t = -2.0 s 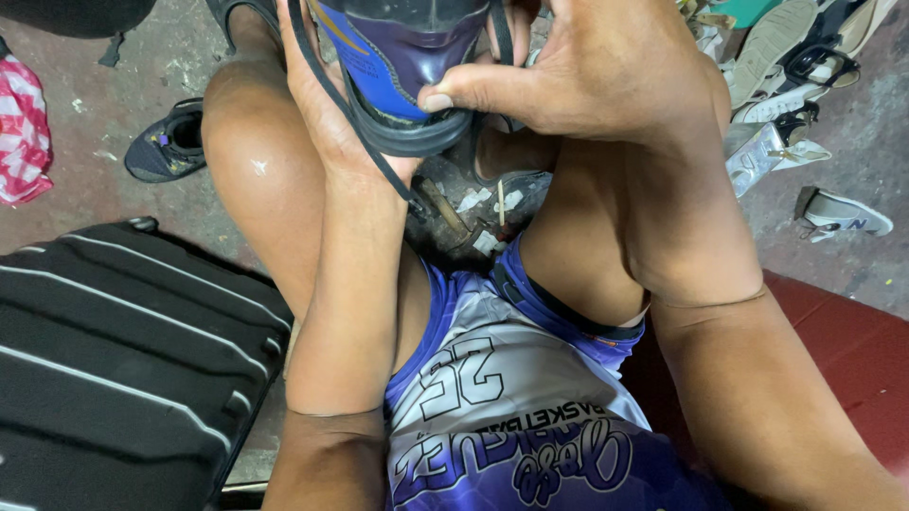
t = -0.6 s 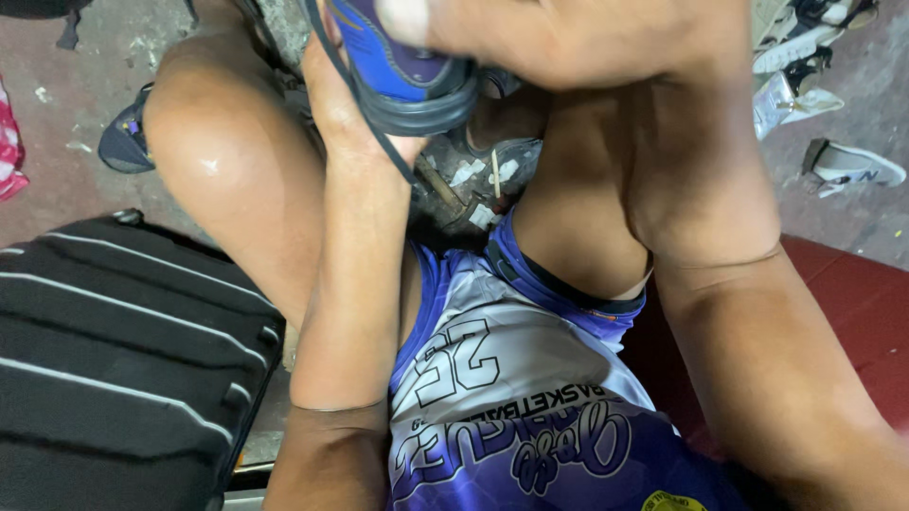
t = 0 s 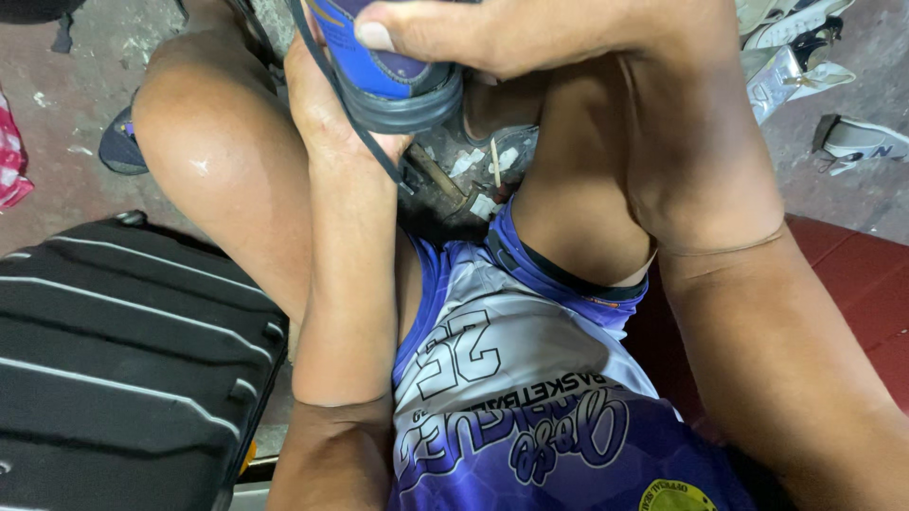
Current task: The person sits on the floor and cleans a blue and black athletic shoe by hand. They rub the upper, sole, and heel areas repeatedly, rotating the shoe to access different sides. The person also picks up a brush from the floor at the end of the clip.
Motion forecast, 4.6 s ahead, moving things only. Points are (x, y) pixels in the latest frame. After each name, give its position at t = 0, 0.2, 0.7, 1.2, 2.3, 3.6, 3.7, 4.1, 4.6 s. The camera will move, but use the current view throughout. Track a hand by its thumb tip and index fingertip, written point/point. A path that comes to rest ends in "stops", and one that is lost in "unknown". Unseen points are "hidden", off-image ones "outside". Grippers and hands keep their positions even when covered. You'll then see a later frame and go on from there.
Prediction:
blue and black athletic shoe with yellow swoosh: (395, 50) (383, 46) (370, 19) (231, 46) (209, 10) (248, 152) (238, 160) (263, 172) (260, 171)
left hand: outside outside outside (237, 16)/outside (289, 147)/(201, 89) (331, 226)/(318, 191) (333, 239)/(318, 201) (396, 274)/(368, 235) (305, 194)/(224, 232)
right hand: (366, 107)/(380, 55) (353, 110)/(374, 64) (284, 61)/(340, 44) outside (277, 59)/outside (320, 209)/(282, 48) (321, 216)/(274, 82) (355, 176)/(331, 117) (347, 179)/(326, 126)

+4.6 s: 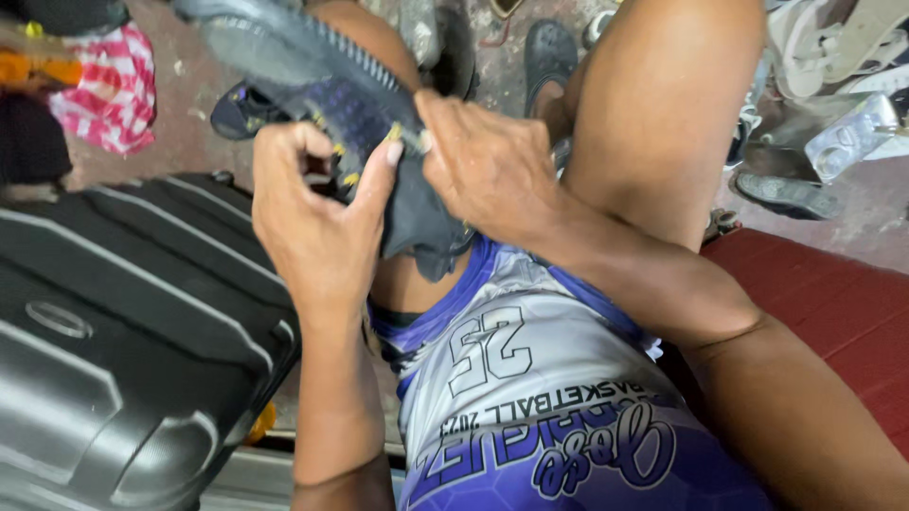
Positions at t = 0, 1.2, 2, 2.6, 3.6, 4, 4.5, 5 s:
blue and black athletic shoe with yellow swoosh: (362, 121) (366, 137) (374, 136) (383, 160) (397, 180) (425, 158) (502, 113) (496, 219)
left hand: (393, 146)/(325, 162) (377, 145)/(325, 152) (374, 124)/(335, 146) (346, 112)/(253, 43) (357, 101)/(320, 54) (357, 91)/outside (444, 134)/(436, 65) (447, 119)/(456, 83)
right hand: (427, 145)/(421, 95) (394, 150)/(387, 69) (378, 141)/(378, 27) (394, 88)/(382, 42) (394, 79)/(381, 64) (409, 119)/(411, 18) (568, 9)/outside (491, 245)/(484, 133)

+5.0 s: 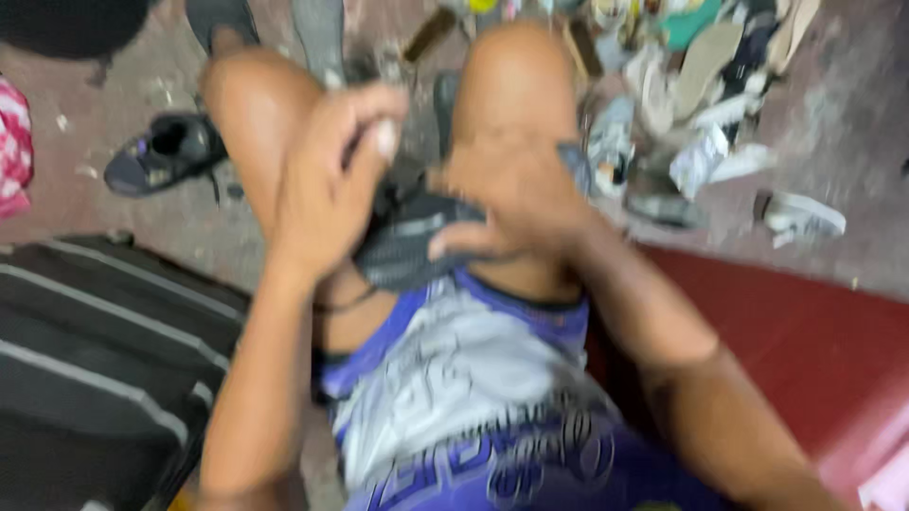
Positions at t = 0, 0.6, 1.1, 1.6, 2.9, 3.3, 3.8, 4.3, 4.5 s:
blue and black athletic shoe with yellow swoosh: (440, 227) (436, 189) (369, 218) (365, 235) (354, 230) (361, 227) (369, 232) (360, 229) (362, 231)
left hand: (393, 137)/(398, 107) (299, 217)/(237, 162) (329, 265)/(310, 249) (360, 252)/(360, 249) (383, 248)/(365, 243) (394, 247)/(371, 242) (398, 250)/(368, 231) (398, 242)/(364, 222) (400, 253)/(366, 231)
right hand: (438, 252)/(424, 152) (497, 217)/(433, 141) (428, 216)/(382, 183) (408, 261)/(388, 183) (441, 256)/(408, 179) (436, 242)/(408, 168) (405, 208)/(394, 146) (384, 221)/(374, 146) (378, 234)/(368, 151)

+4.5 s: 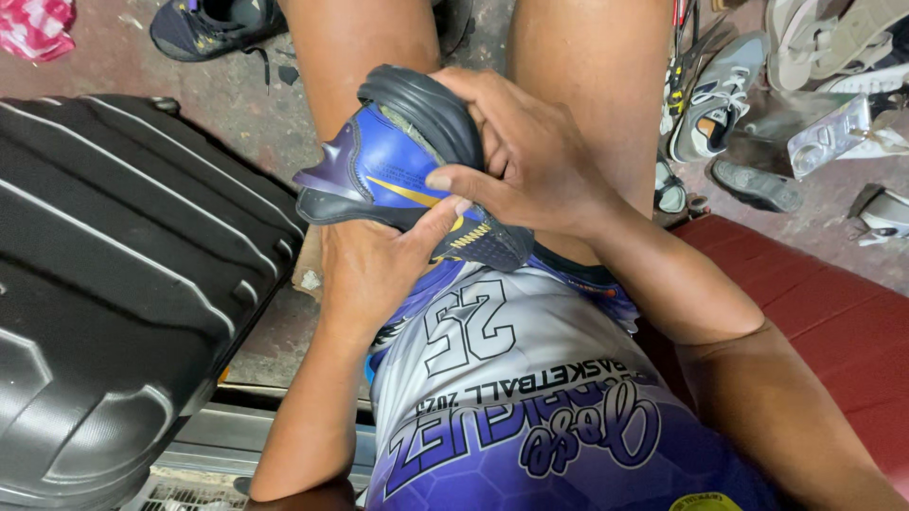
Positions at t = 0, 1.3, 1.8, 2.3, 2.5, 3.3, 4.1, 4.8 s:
blue and black athletic shoe with yellow swoosh: (419, 170) (435, 187) (442, 183) (444, 187) (441, 190) (442, 191) (451, 171) (427, 176)
left hand: (460, 205)/(422, 170) (383, 194)/(422, 138) (402, 159)/(428, 119) (412, 188)/(406, 149) (406, 183)/(390, 165) (397, 168)/(397, 100) (460, 209)/(429, 207) (442, 212)/(425, 215)
right hand: (438, 177)/(445, 66) (451, 140)/(446, 75) (447, 154)/(450, 83) (454, 166)/(460, 91) (455, 170)/(458, 94) (457, 187)/(459, 95) (469, 173)/(459, 64) (498, 229)/(475, 134)

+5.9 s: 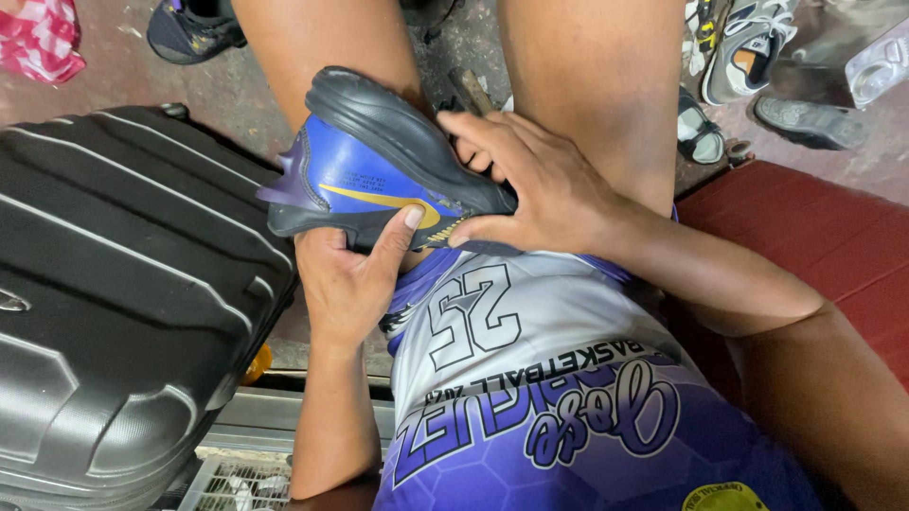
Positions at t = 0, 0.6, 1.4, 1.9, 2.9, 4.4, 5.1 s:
blue and black athletic shoe with yellow swoosh: (398, 177) (387, 175) (404, 172) (401, 165) (402, 149) (404, 143) (405, 138)
left hand: (414, 211)/(395, 203) (412, 218)/(395, 211) (457, 240)/(451, 200) (449, 221)/(453, 187) (473, 177)/(448, 179) (466, 158)/(449, 160) (475, 158)/(450, 133)
right hand: (458, 240)/(449, 122) (470, 172)/(465, 146) (469, 178)/(467, 158) (470, 170)/(469, 156) (471, 176)/(470, 156) (469, 161)/(468, 144) (468, 160)/(469, 148)

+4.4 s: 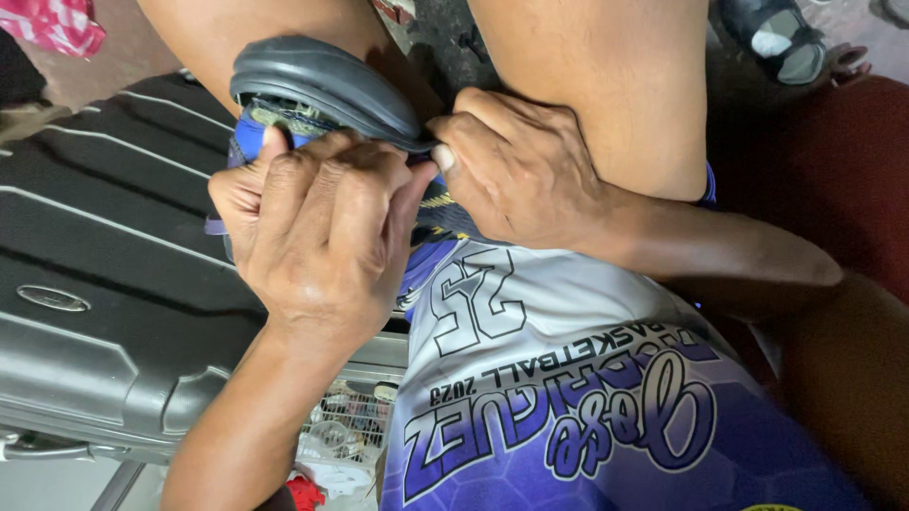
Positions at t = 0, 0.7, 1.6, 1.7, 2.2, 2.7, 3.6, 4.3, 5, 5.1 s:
blue and black athletic shoe with yellow swoosh: (348, 149) (349, 142) (365, 164) (365, 179) (342, 173) (349, 159) (308, 165) (322, 133) (373, 107) (391, 103)
left hand: (421, 160)/(389, 174) (430, 161)/(387, 140) (411, 207)/(377, 124) (407, 228)/(361, 136) (349, 252)/(336, 229) (388, 209)/(396, 200) (267, 200)/(298, 133) (354, 186)/(349, 131) (432, 164)/(413, 96) (474, 196)/(421, 119)
right hand: (440, 152)/(439, 130) (441, 149)/(442, 133) (428, 178)/(423, 122) (426, 176)/(411, 106) (422, 162)/(414, 127) (427, 171)/(436, 111) (388, 174)/(371, 78) (344, 37)/outside (505, 87)/outside (544, 45)/outside

